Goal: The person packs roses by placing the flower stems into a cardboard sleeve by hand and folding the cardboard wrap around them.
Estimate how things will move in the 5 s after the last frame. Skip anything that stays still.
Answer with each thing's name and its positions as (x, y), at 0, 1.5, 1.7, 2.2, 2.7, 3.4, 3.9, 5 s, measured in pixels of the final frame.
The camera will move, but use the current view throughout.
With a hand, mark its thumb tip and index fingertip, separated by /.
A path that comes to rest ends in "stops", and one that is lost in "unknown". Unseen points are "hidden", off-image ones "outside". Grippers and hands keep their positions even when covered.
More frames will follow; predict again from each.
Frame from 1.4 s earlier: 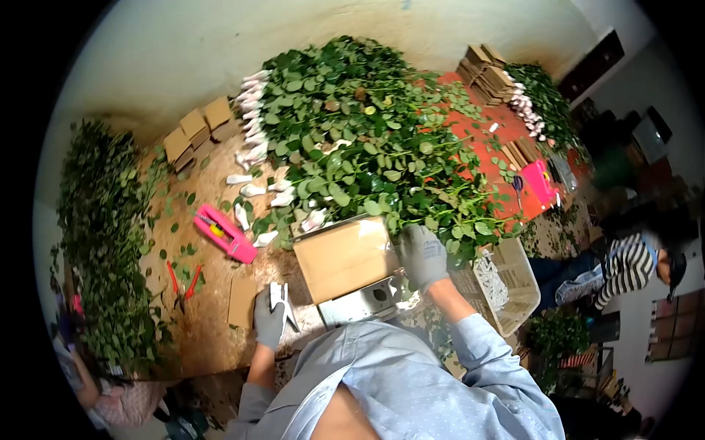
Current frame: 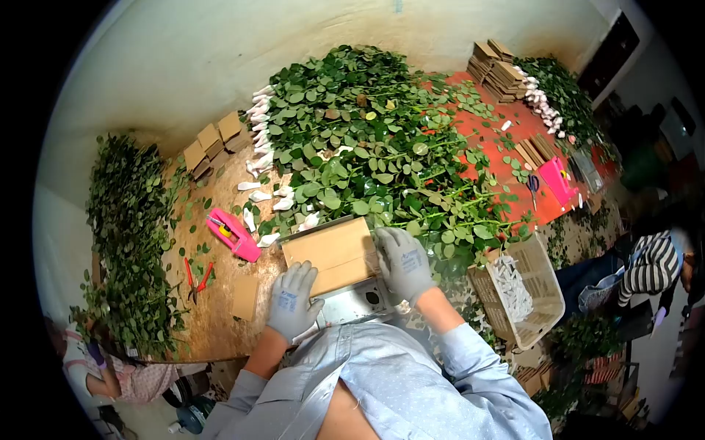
left hand: (321, 304)/(313, 271) (224, 275)/(223, 269) (227, 275)/(226, 267) (217, 286)/(218, 278) (240, 285)/(239, 274) (243, 289)/(240, 279) (226, 281)/(227, 276) (258, 227)/(262, 233)
right hand: (379, 255)/(380, 232) (245, 253)/(250, 252) (261, 257)/(269, 260) (272, 251)/(273, 253) (345, 260)/(358, 264) (243, 233)/(241, 227) (223, 250)/(225, 243) (300, 272)/(301, 274)

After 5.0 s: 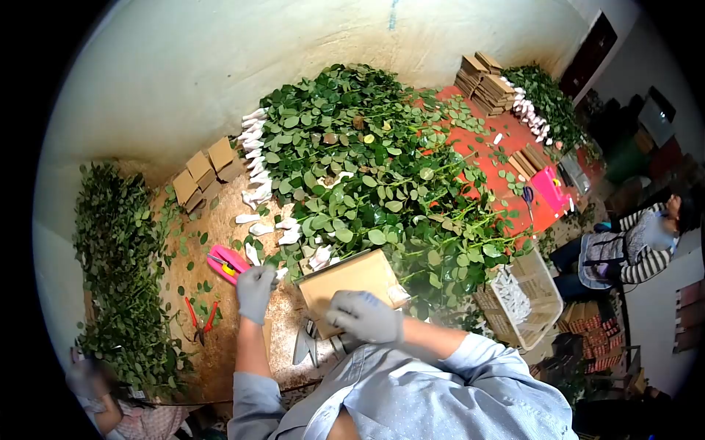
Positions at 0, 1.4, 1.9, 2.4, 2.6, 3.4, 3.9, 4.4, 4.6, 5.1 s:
left hand: (270, 267)/(274, 273) (374, 327)/(364, 275) (369, 319)/(361, 270) (369, 319)/(361, 271) (369, 319)/(362, 270) (368, 319)/(360, 275) (372, 319)/(363, 272) stops
right hand: (333, 318)/(332, 318) (408, 308)/(408, 317) (407, 323)/(409, 329) (410, 324)/(409, 327) (408, 320)/(406, 322) (397, 302)/(396, 299) (397, 302)/(398, 296) (396, 299)/(398, 289) stops

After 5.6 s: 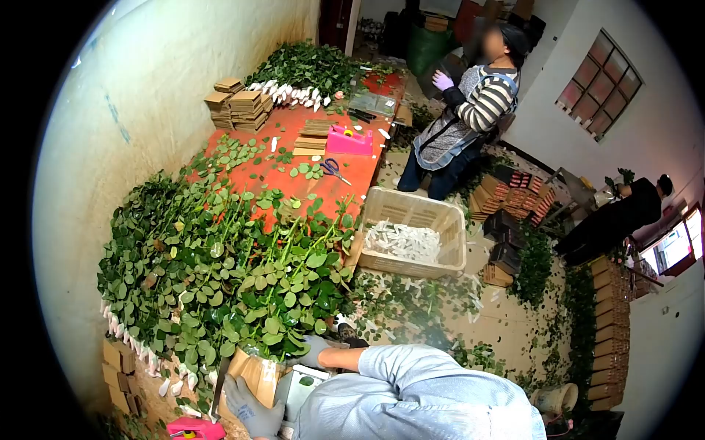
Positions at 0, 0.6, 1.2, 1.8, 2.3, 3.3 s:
rose bunch wrapped in a cardboard sleeve: (252, 379) (253, 380) (251, 386) (251, 390) (248, 390) (315, 337)
left hand: (279, 405)/(238, 380) (278, 404)/(238, 380) (274, 419)/(230, 403) (258, 435)/(231, 430) (258, 426)/(236, 418) outside/(216, 432)
right hand: (291, 360)/(285, 347) (296, 357)/(293, 346) (296, 355)/(297, 345) (292, 372)/(289, 356) (272, 340)/(264, 348) (347, 328)/(312, 296)

